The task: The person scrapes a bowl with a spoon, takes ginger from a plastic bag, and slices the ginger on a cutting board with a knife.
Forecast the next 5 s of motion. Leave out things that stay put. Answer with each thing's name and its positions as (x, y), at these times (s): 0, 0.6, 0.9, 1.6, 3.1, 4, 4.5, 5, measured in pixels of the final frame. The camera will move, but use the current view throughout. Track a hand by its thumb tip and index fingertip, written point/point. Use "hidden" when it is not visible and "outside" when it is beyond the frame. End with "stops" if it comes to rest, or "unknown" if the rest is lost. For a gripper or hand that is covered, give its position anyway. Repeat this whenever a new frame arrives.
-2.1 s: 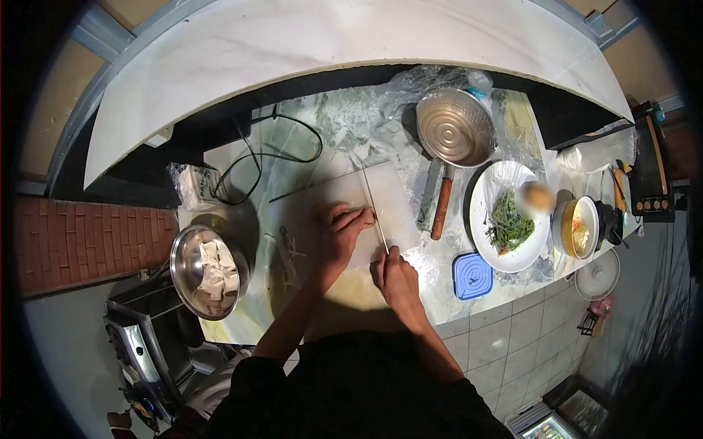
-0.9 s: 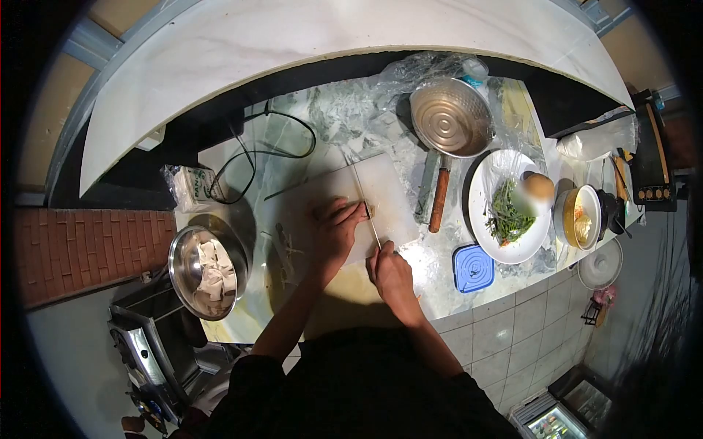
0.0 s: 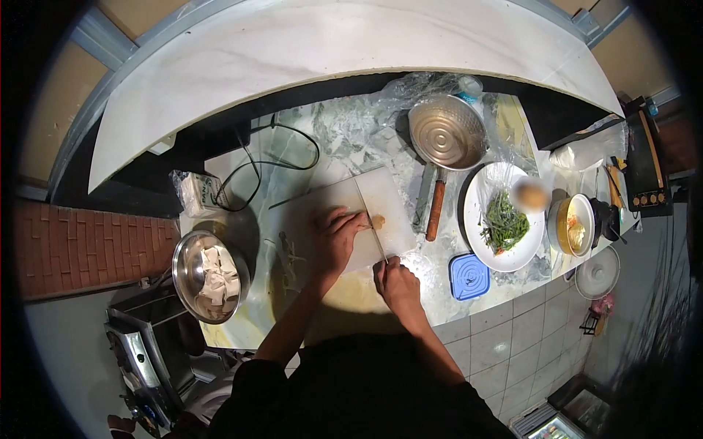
long kitchen knife: (371, 222) (377, 217) (379, 220) (378, 217) (367, 222) (380, 222) (383, 220) (387, 219)

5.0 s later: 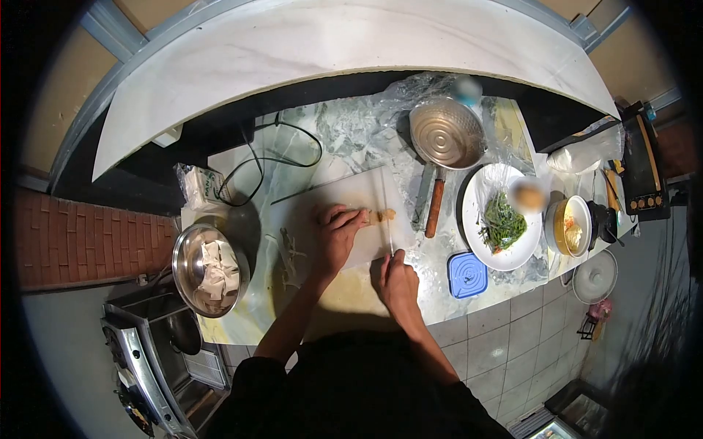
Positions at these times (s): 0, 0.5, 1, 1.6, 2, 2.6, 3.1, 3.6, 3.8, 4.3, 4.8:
long kitchen knife: (387, 216) (378, 219) (374, 220) (366, 218) (362, 217) (361, 219) (363, 221) (373, 229) (379, 221) (378, 219) (386, 218)
right hand: (386, 258)/(394, 263) (383, 262)/(390, 266) (380, 262)/(386, 266) (374, 261)/(382, 264) (370, 259)/(377, 263) (368, 262)/(377, 268) (370, 264)/(378, 271) (382, 271)/(389, 273) (386, 266)/(393, 268) (384, 264)/(390, 266) (386, 259)/(391, 265)

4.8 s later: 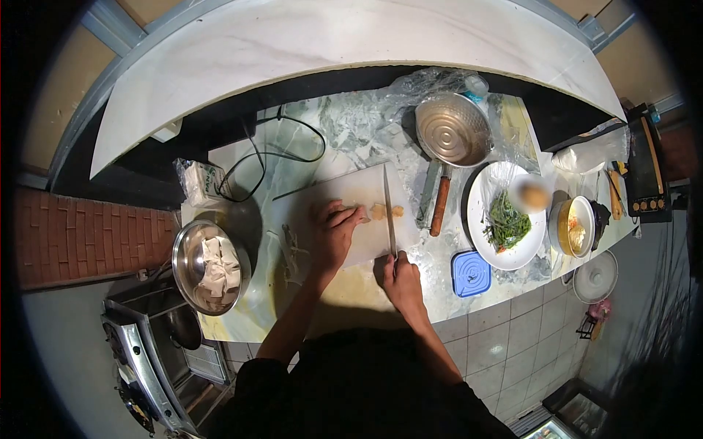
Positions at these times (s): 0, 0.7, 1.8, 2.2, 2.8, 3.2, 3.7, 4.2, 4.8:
long kitchen knife: (390, 215) (367, 216) (363, 216) (365, 218) (375, 223) (389, 211) (382, 212) (370, 214) (364, 214)
right hand: (390, 257)/(394, 263) (375, 259)/(383, 261) (372, 261)/(380, 268) (373, 263)/(382, 269) (383, 268)/(390, 268) (392, 254)/(397, 253) (388, 254)/(394, 260) (378, 259)/(384, 257) (371, 257)/(380, 260)

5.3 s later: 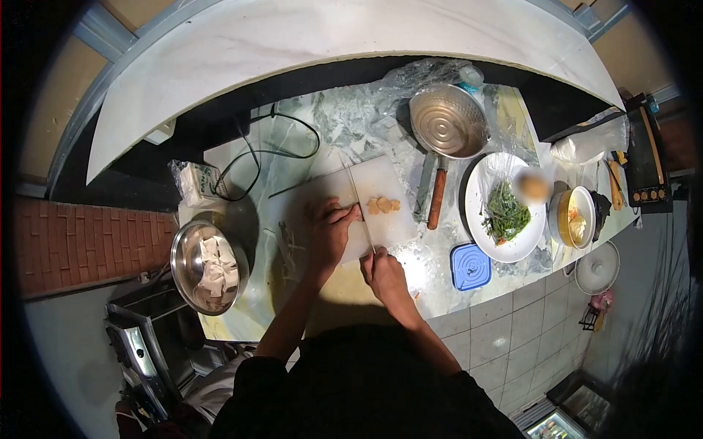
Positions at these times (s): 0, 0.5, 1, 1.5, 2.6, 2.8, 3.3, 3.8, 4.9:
long kitchen knife: (361, 212) (361, 209) (360, 209) (358, 209) (358, 209) (357, 207) (366, 209) (376, 205) (362, 210)
right hand: (371, 254)/(377, 257) (370, 249)/(378, 254) (368, 251)/(377, 254) (366, 253)/(374, 257) (365, 251)/(375, 254) (366, 251)/(376, 256) (377, 252)/(387, 253) (383, 245)/(389, 245) (374, 250)/(381, 252)

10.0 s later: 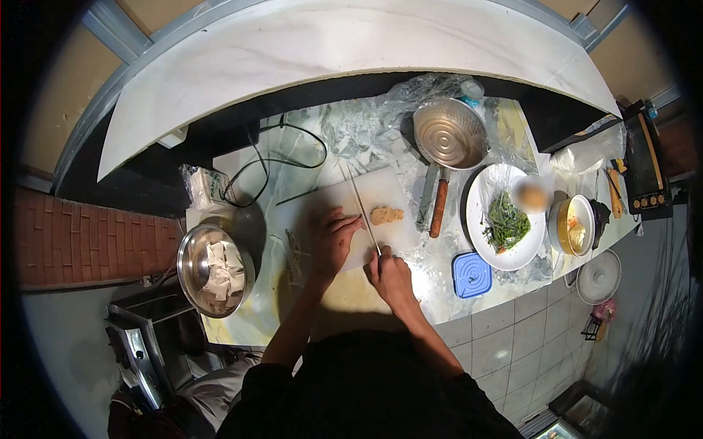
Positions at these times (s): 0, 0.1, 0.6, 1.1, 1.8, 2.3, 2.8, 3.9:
right hand: (374, 255)/(381, 254) (373, 254)/(380, 253) (369, 254)/(377, 259) (368, 255)/(376, 261) (365, 258)/(376, 262) (376, 258)/(386, 259) (381, 254)/(386, 252) (383, 258)/(390, 217)

